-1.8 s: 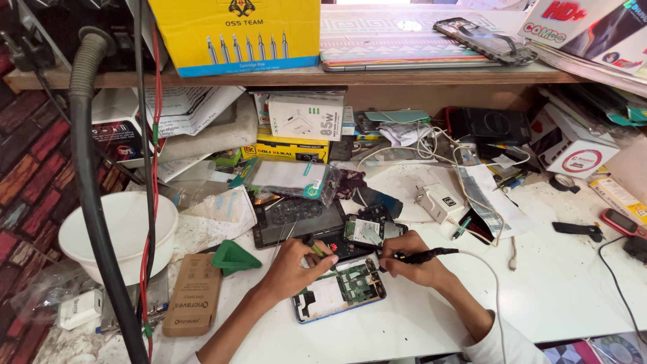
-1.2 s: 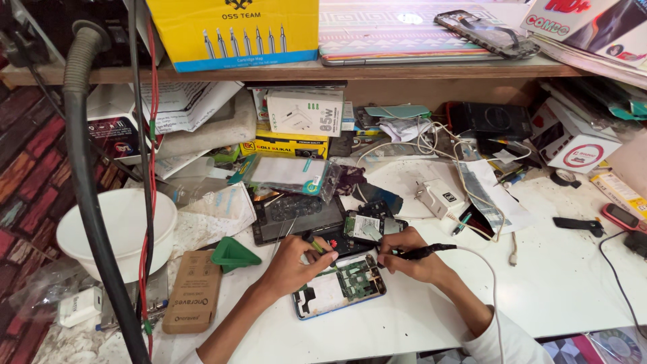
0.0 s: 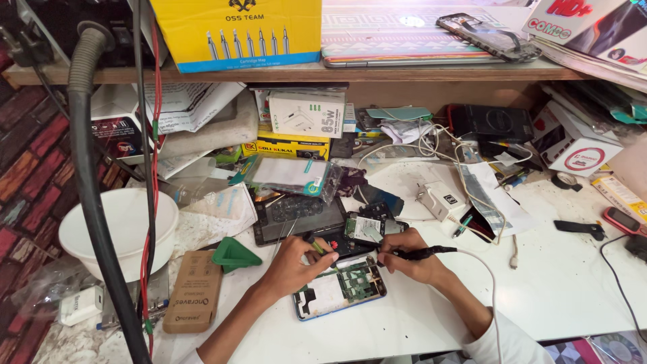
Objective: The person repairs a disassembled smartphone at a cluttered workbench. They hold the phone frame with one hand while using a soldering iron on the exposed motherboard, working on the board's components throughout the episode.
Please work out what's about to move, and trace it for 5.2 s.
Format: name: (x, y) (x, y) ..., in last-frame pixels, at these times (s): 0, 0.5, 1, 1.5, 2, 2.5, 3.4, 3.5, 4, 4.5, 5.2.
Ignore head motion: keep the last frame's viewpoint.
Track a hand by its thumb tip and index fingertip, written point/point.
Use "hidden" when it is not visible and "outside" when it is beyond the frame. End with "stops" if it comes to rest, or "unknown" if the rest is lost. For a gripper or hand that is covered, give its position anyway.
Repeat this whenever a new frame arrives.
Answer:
black soldering iron with white cord: (419, 254) (419, 255) (415, 252) (426, 235) (411, 247) (414, 245) (413, 247) stops
right hand: (383, 257)/(388, 264) (384, 257)/(388, 264) (376, 258)/(389, 253) (400, 230)/(394, 231) (386, 252)/(391, 260) stops

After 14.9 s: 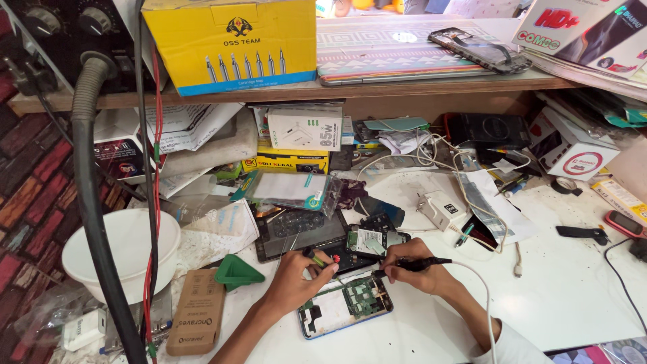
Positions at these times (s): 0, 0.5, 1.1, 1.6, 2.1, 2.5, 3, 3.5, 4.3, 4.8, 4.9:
right hand: (390, 271)/(389, 275) (396, 271)/(396, 275) (401, 273)/(402, 276) (401, 272)/(401, 275) (402, 272)/(398, 276) (404, 272)/(399, 274) (402, 272)/(397, 274) (399, 273)/(395, 275) stops

